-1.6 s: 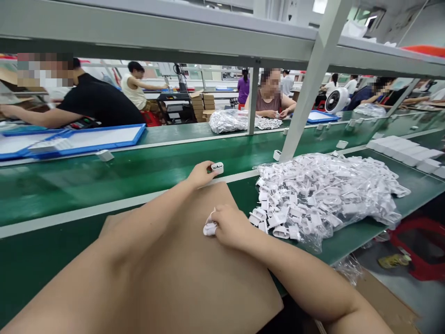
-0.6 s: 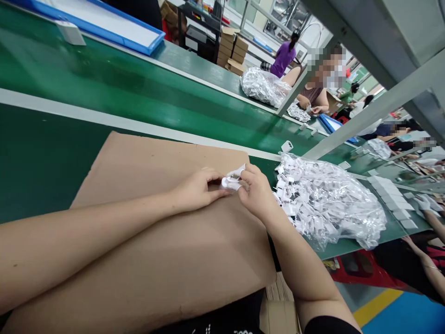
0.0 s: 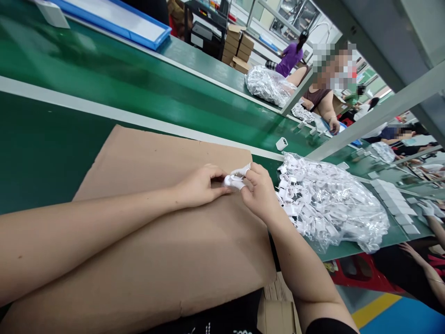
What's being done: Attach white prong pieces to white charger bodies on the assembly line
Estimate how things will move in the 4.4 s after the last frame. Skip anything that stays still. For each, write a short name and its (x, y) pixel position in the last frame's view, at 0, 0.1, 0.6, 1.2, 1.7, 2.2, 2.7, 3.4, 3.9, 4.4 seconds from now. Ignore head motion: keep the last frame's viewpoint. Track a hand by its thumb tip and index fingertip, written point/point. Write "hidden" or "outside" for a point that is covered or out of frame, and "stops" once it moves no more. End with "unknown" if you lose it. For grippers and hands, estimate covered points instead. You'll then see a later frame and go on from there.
white charger body: (231, 184) (231, 185) (238, 187) (243, 190) (238, 188) (243, 190) (245, 190) (249, 184) (237, 191) (234, 191)
white prong piece: (234, 179) (233, 180) (240, 183) (246, 185) (240, 184) (244, 183) (244, 184) (240, 174) (236, 183) (235, 187)
left hand: (234, 189)/(232, 183) (234, 189)/(232, 183) (238, 189)/(231, 186) (239, 191)/(234, 185) (239, 190)/(233, 185) (237, 191)/(233, 183) (234, 189)/(234, 182) (225, 185)/(222, 178) (227, 189)/(223, 174) (233, 194)/(230, 186)
right hand: (244, 185)/(240, 187) (245, 186)/(241, 187) (242, 187)/(234, 181) (242, 182)/(238, 169) (238, 186)/(232, 180) (247, 181)/(246, 169) (244, 186)/(234, 177) (258, 166)/(258, 156) (248, 176)/(245, 167) (240, 189)/(226, 179)

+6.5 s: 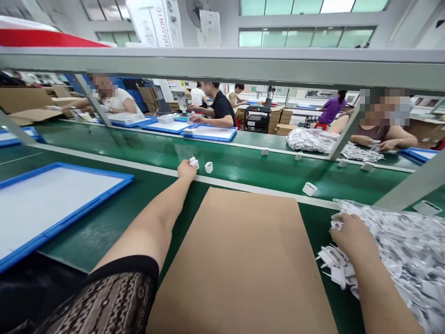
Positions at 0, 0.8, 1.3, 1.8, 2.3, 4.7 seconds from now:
white prong piece: (193, 161) (183, 160) hidden hidden hidden hidden
white charger body: (209, 168) (222, 168) (268, 227) (271, 232) (268, 232) (207, 174)
white prong piece: (337, 225) (298, 232) (300, 230) (284, 221) (267, 227) (206, 169)
white charger body: (309, 189) (309, 189) (309, 189) (309, 189) (309, 189) (253, 206)
white prong piece: hidden (300, 238) (281, 245) (281, 245) (281, 245) (291, 222)
left hand: (197, 162)/(193, 161) (224, 173)/(221, 169) (273, 235)/(271, 226) (272, 240)/(274, 232) (272, 239)/(272, 236) (265, 215)/(260, 209)
right hand: (337, 229)/(334, 220) (300, 241)/(286, 228) (297, 235)/(291, 220) (287, 228)/(282, 219) (276, 231)/(268, 227) (286, 221)/(286, 217)

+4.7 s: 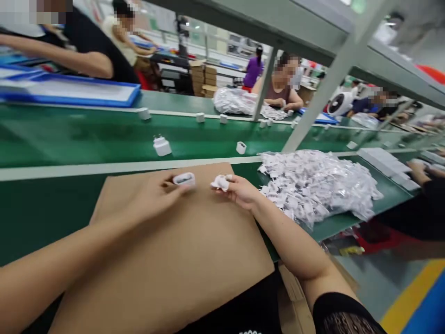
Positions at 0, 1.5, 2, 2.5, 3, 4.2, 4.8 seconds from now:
white charger body: (184, 181) (149, 200) (138, 207) (150, 157) (20, 155) stops
white prong piece: (220, 183) (162, 197) (155, 202) (150, 149) (6, 147) stops
white charger body: (241, 148) (241, 148) (241, 148) (241, 148) (167, 149) (198, 195) (194, 197)
white prong piece: hidden hidden hidden (247, 197) (244, 186) (192, 185) (187, 192)
left hand: (190, 186)/(187, 181) (203, 203)/(203, 201) (203, 203)/(203, 200) (168, 159)/(162, 157) (174, 146)/(157, 138) (210, 203)/(211, 194) (210, 202)/(210, 196)
right hand: (214, 184)/(216, 179) (210, 194)/(198, 194) (206, 195)/(201, 195) (261, 203)/(251, 192) (249, 190)/(249, 179) (209, 186)/(213, 177) (211, 190)/(204, 187)

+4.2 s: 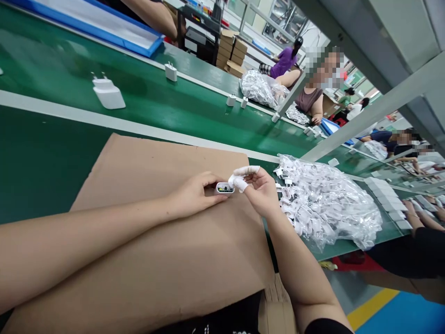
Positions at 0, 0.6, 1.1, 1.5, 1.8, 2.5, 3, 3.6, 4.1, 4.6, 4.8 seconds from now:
white charger body: (225, 187) (220, 189) (219, 192) (228, 185) (184, 120) (64, 75) stops
white prong piece: (235, 180) (221, 185) (219, 189) (230, 179) (184, 111) (49, 55) stops
white prong piece: hidden hidden hidden hidden (264, 188) (229, 190) stops
left hand: (229, 197)/(230, 186) (229, 196)/(228, 188) (228, 195)/(226, 190) (230, 185)/(226, 181) (188, 125)/(182, 120) (236, 198)/(234, 191) (234, 207)/(236, 201) (242, 237)/(248, 212) (231, 220)/(209, 225) (218, 184)/(226, 168) (222, 190)/(228, 174)
right hand: (236, 179)/(240, 171) (233, 184)/(227, 178) (237, 190)/(223, 184) (241, 184)/(245, 162) (273, 192)/(264, 184) (232, 192)/(228, 172) (227, 190)/(240, 157) (229, 197)/(251, 160) (226, 197)/(227, 169) (249, 176)/(225, 184) (249, 178)/(219, 184)

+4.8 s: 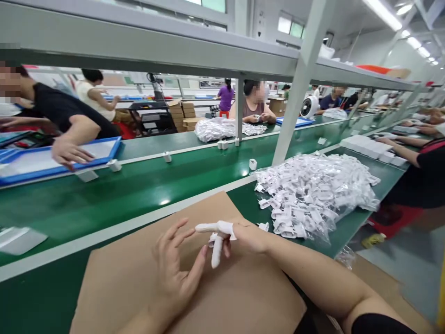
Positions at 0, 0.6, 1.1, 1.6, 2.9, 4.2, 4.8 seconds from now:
white charger body: (252, 164) (252, 164) (252, 164) (252, 164) (252, 164) (200, 249) (195, 252)
white prong piece: (213, 239) (213, 239) (213, 239) (213, 239) (219, 235) (208, 229) (205, 243)
left hand: (201, 246)/(194, 231) (210, 258)/(220, 247) (209, 262)/(219, 253) (209, 261)/(212, 260) (206, 184)/(194, 174) (216, 253)/(212, 238) (211, 250)/(210, 246)
right hand: (213, 223)/(194, 243) (220, 265)/(217, 280) (211, 263)/(216, 273) (210, 253)/(217, 276) (221, 248)/(209, 236) (212, 240)/(210, 222) (219, 238)/(218, 245)

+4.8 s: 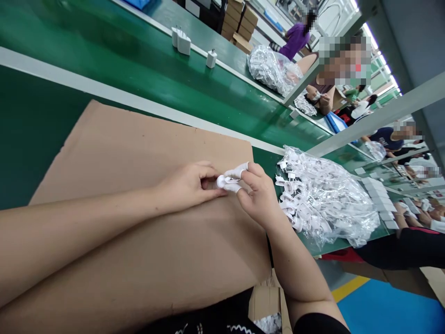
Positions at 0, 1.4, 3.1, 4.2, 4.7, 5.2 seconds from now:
white charger body: (225, 184) (238, 206) (112, 48) stops
white prong piece: (229, 181) (233, 188) (98, 18) stops
white charger body: hidden (308, 145) (308, 145) (275, 132) (253, 167) (233, 185)
white prong piece: hidden hidden (254, 186) (257, 190) (286, 171) (248, 183)
left hand: (228, 190)/(224, 185) (228, 194)/(227, 184) (237, 122)/(240, 94) (272, 136)/(269, 130) (239, 170)/(247, 154) (237, 189)/(234, 184)
right hand: (241, 185)/(238, 191) (234, 186)/(236, 182) (236, 183)/(232, 174) (239, 188)/(232, 180) (267, 167)/(266, 161) (250, 182)/(243, 183)

